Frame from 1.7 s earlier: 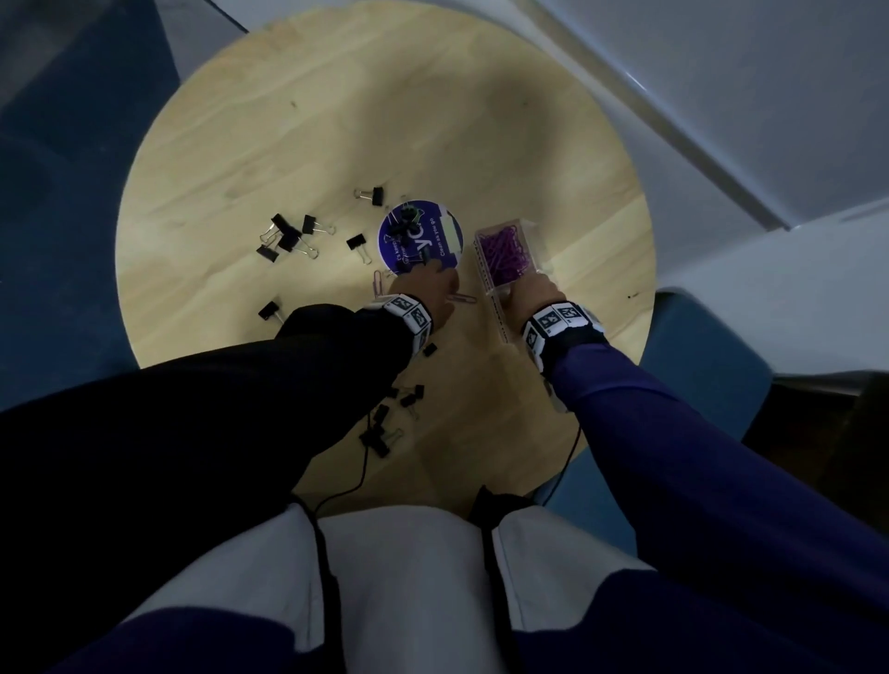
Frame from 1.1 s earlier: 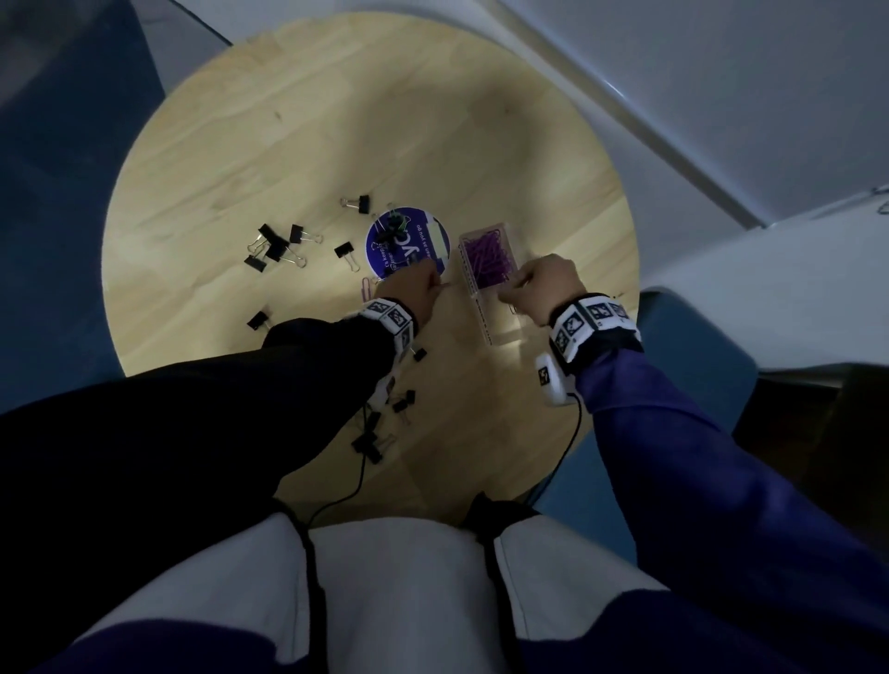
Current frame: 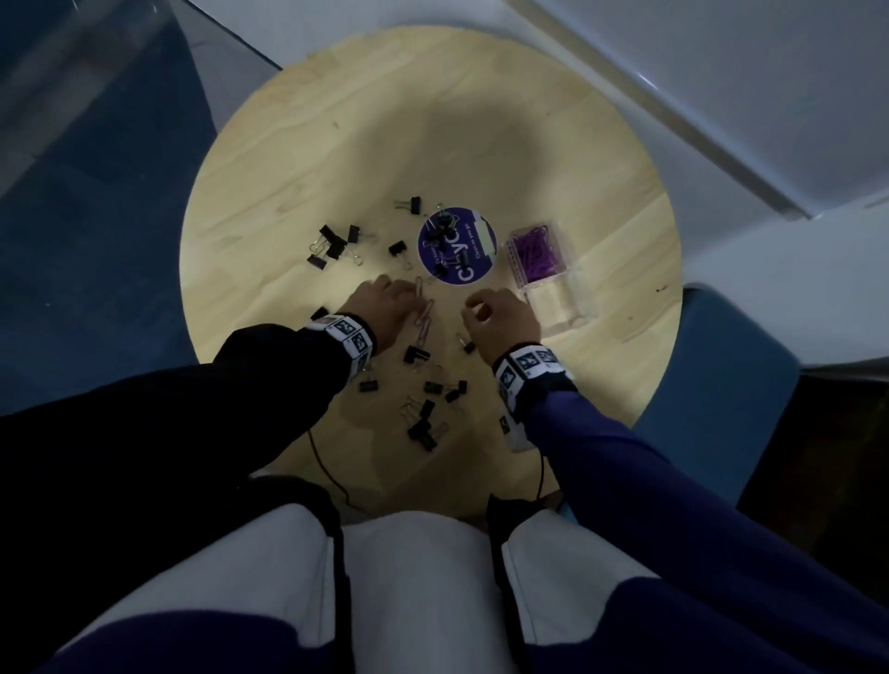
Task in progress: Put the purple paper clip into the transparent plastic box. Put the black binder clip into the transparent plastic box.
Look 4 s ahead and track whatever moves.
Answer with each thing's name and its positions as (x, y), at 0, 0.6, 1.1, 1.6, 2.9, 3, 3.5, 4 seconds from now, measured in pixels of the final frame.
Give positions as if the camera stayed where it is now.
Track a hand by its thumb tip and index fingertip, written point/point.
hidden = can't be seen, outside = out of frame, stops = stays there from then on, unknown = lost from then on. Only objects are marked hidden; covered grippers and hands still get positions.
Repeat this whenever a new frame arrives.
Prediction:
transparent plastic box: (546, 278) (546, 278) (546, 278) (546, 278) (537, 312) (539, 312) (534, 303) (534, 303)
purple paper clip: (420, 288) (386, 323) (390, 303) hidden hidden hidden hidden hidden
purple paper clip: (425, 311) (430, 305) (448, 305) (558, 241) hidden hidden hidden hidden
left hand: (401, 314)/(420, 299) (376, 312)/(384, 302) (386, 297)/(382, 295) (442, 332)/(421, 320) (525, 283)/(524, 265) (527, 285)/(529, 264) (336, 335)/(339, 324) (362, 390)/(370, 383)
right hand: (465, 308)/(467, 307) (436, 334)/(423, 318) (448, 306)/(450, 306) (565, 241)/(563, 240) (582, 320)/(566, 287) (587, 321)/(571, 287) (453, 397)/(458, 380) (415, 429)/(433, 419)

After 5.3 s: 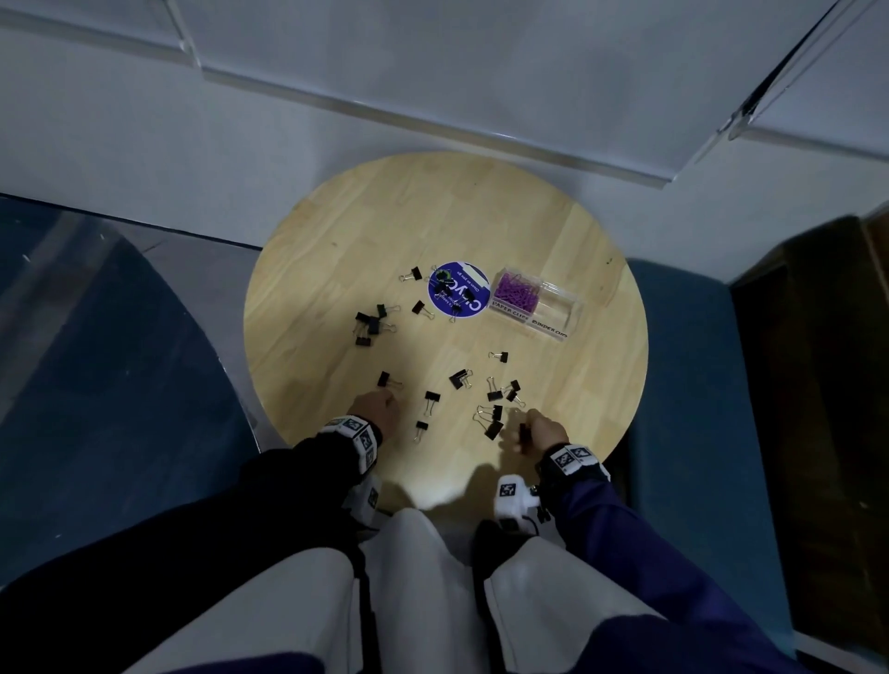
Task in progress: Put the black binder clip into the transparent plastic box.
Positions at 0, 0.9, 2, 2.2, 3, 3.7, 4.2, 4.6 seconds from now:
black binder clip: (495, 396) (495, 396) (495, 396) (495, 396) (487, 406) (504, 383) (555, 319) (583, 297)
black binder clip: (493, 431) (493, 431) (506, 415) hidden hidden hidden hidden hidden
left hand: (396, 401)/(393, 414) (411, 418)/(408, 406) (426, 404)/(424, 375) (417, 407)/(422, 382) (388, 388)/(379, 408) (400, 391)/(391, 407) (505, 279)/(509, 281) (566, 283)/(570, 289)
right hand: (530, 419)/(517, 427) (502, 417)/(511, 419) (490, 414)/(512, 406) (497, 415)/(500, 409) (480, 408)/(491, 389) (496, 377)/(499, 386) (567, 296)/(567, 309) (594, 277)/(582, 291)

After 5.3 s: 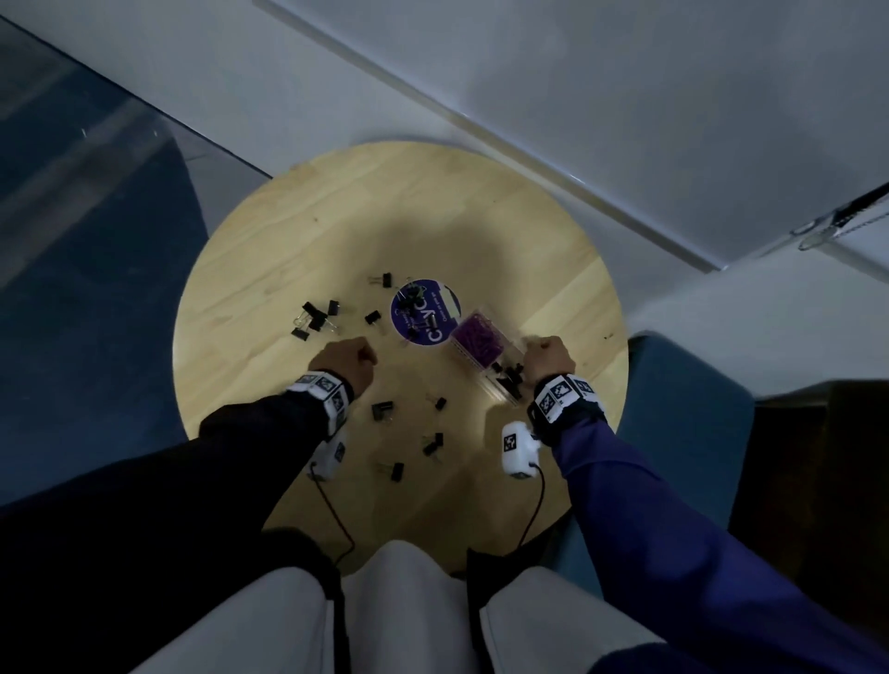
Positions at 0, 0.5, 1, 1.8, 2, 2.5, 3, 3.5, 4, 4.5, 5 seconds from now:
black binder clip: (439, 439) (439, 439) (439, 439) (439, 439) (439, 439) (439, 439) (439, 439) (436, 453) (484, 419) (538, 366) hidden
black binder clip: (431, 449) (431, 449) (431, 449) (433, 471) (439, 469) hidden hidden hidden hidden hidden hidden
black binder clip: (378, 411) (378, 411) (378, 411) (378, 411) (367, 413) (353, 403) hidden hidden hidden hidden hidden
black binder clip: (388, 406) (388, 406) (388, 406) (388, 406) (388, 406) (388, 406) (388, 413) (365, 430) (381, 421) (518, 362) hidden
left hand: (366, 360)/(372, 361) (317, 412)/(314, 392) (318, 430)/(323, 414) (377, 420)/(377, 398) (369, 425)/(362, 407) (364, 400)/(351, 409) (382, 420)/(387, 401) (371, 440)/(364, 436) (384, 427)/(381, 433) (501, 364)/(509, 354) (479, 371)/(496, 346)
right hand: (542, 346)/(540, 350) (444, 441)/(450, 436) (431, 465)/(431, 456) (424, 472)/(442, 458) (436, 472)/(440, 461) (457, 448)/(451, 463) (445, 453)/(446, 436) (420, 451)/(436, 455) (492, 404)/(476, 418) (550, 359)/(535, 376) (539, 356)/(529, 357)

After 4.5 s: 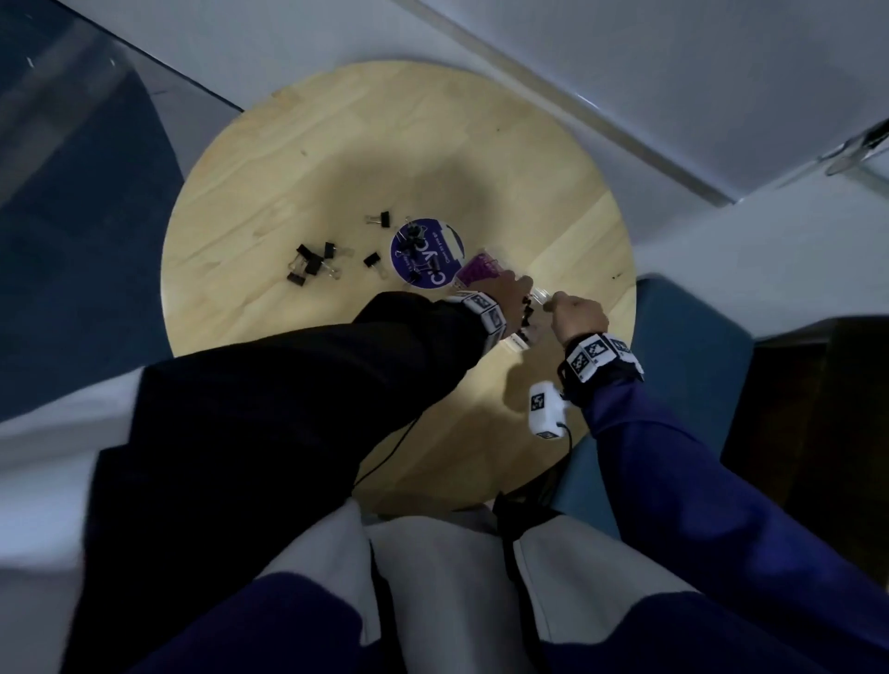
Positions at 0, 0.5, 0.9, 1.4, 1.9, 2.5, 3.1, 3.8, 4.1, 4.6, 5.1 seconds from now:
black binder clip: (313, 265) (313, 265) (313, 265) (313, 265) (313, 265) (313, 265) (322, 268) (431, 338) (492, 342) stops
black binder clip: (304, 252) (304, 252) (304, 252) (304, 252) (304, 252) (304, 252) (304, 257) (381, 291) (416, 306) (525, 293) hidden
black binder clip: (403, 416) (403, 416) (403, 416) (341, 357) hidden hidden hidden hidden hidden hidden hidden
left hand: (509, 304)/(517, 294) (487, 311)/(504, 286) (397, 425)/(402, 389) (345, 364)/(348, 338) (282, 276)/(258, 274) (289, 281)/(276, 270) (293, 244)/(276, 247) (315, 308)/(302, 293) (424, 307)/(412, 301) (528, 296)/(515, 291) (502, 255)/(483, 274)
right hand: (560, 297)/(544, 316) (548, 295)/(537, 297) (445, 346)/(441, 330) (430, 345)/(432, 332) (387, 264)/(387, 285) (369, 272)/(376, 268) (312, 272)/(336, 256) (419, 336)/(422, 353) (541, 317)/(532, 327) (557, 298)/(539, 305) (508, 355)/(501, 349)

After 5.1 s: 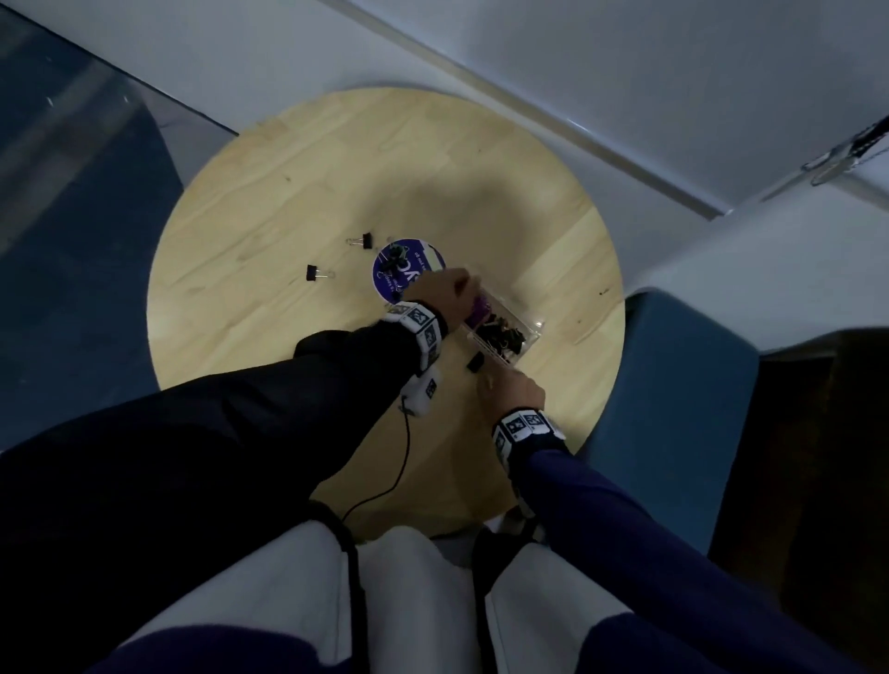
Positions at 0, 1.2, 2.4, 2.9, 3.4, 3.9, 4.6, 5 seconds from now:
black binder clip: (476, 363) (496, 325) hidden hidden hidden hidden hidden hidden
black binder clip: (387, 266) (387, 266) (387, 266) (382, 264) (366, 327) (319, 322) (319, 322) (312, 329)
black binder clip: (396, 252) (396, 252) (396, 252) (379, 265) (362, 279) (345, 331) stops
black binder clip: hidden hidden hidden hidden hidden (405, 330) (326, 474) hidden
left hand: (476, 275)/(460, 294) (368, 298)/(374, 291) (314, 268)/(300, 270) (334, 201)/(320, 233) (369, 262)/(359, 248) (316, 285)/(311, 296) (324, 317)/(318, 299) (315, 330)/(308, 321)
right hand: (489, 375)/(483, 369) (499, 323)/(507, 319) (410, 277)/(403, 277) (382, 267)/(399, 241) (383, 341)/(401, 332) (397, 336)/(420, 323) (388, 364)/(391, 371) (360, 410)/(370, 411)

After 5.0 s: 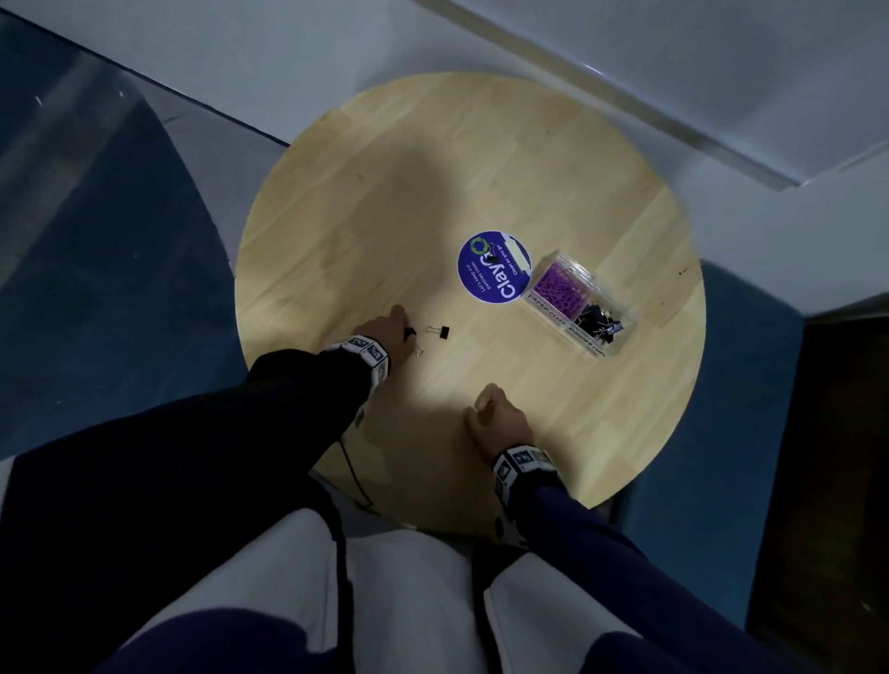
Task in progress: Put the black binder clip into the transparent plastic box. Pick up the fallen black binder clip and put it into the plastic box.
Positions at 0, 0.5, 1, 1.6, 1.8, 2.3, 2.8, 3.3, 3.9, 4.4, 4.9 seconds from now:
black binder clip: (410, 332) (383, 350) (482, 328) (608, 300) hidden hidden hidden hidden hidden hidden hidden
black binder clip: (444, 332) (444, 332) (515, 332) hidden hidden hidden hidden hidden hidden hidden hidden
black binder clip: (490, 258) (490, 258) (490, 258) (490, 258) (490, 258) (492, 258) (520, 306) (584, 311) hidden hidden hidden
left hand: (413, 333)/(400, 323) (385, 353)/(387, 337) (394, 359)/(368, 348) (614, 306)/(602, 298) (619, 320)/(614, 306) (498, 269)/(503, 249) (523, 330)/(523, 305) (592, 337)/(595, 298) (338, 412)/(355, 390) (214, 465)/(236, 424) (249, 438)/(245, 418)
right hand: (472, 410)/(482, 410) (445, 334)/(446, 317) (514, 336)/(514, 332) (653, 305)/(641, 302) (648, 306)/(635, 293) (641, 319)/(627, 293) (608, 336)/(601, 326) (630, 324)/(625, 325) (555, 364)/(551, 358) (406, 489)/(401, 457) (338, 459)/(347, 428)

